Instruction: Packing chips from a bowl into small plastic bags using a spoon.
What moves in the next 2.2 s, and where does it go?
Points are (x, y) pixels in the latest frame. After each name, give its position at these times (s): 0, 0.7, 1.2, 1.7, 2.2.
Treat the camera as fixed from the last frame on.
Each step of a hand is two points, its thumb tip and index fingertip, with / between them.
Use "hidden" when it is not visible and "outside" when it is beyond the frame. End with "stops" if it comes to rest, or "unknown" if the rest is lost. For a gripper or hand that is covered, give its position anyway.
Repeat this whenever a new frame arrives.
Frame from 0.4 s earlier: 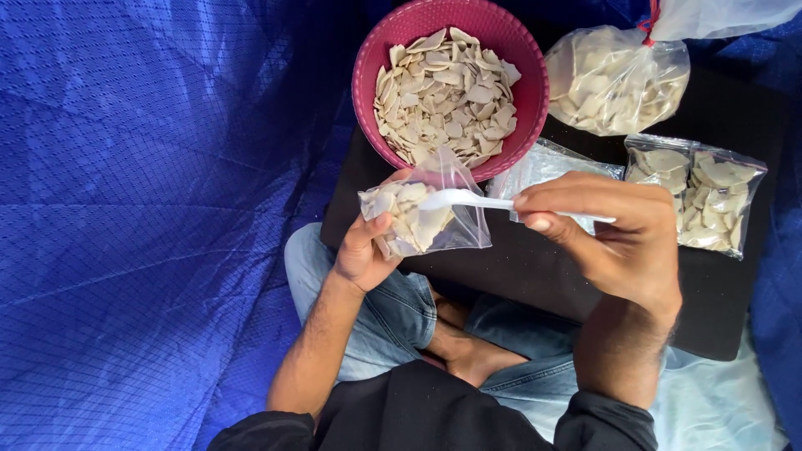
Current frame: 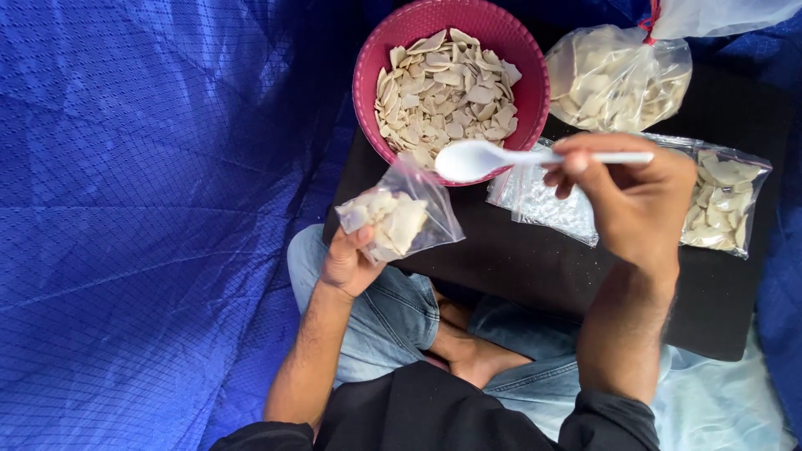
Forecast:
white plastic spoon: (526, 158) (465, 120) (462, 123) (460, 124) (488, 128)
small clear zip bag partly filled with chips: (399, 215) (351, 208) (352, 212) (354, 213) (367, 206)
left hand: (369, 238)/(383, 192) (303, 215)/(327, 184) (311, 221)/(327, 186) (314, 221)/(328, 188) (341, 218)/(343, 183)
right hand: (567, 161)/(567, 146) (489, 105)/(480, 109) (478, 111)/(470, 117) (481, 111)/(472, 117) (531, 101)/(517, 110)

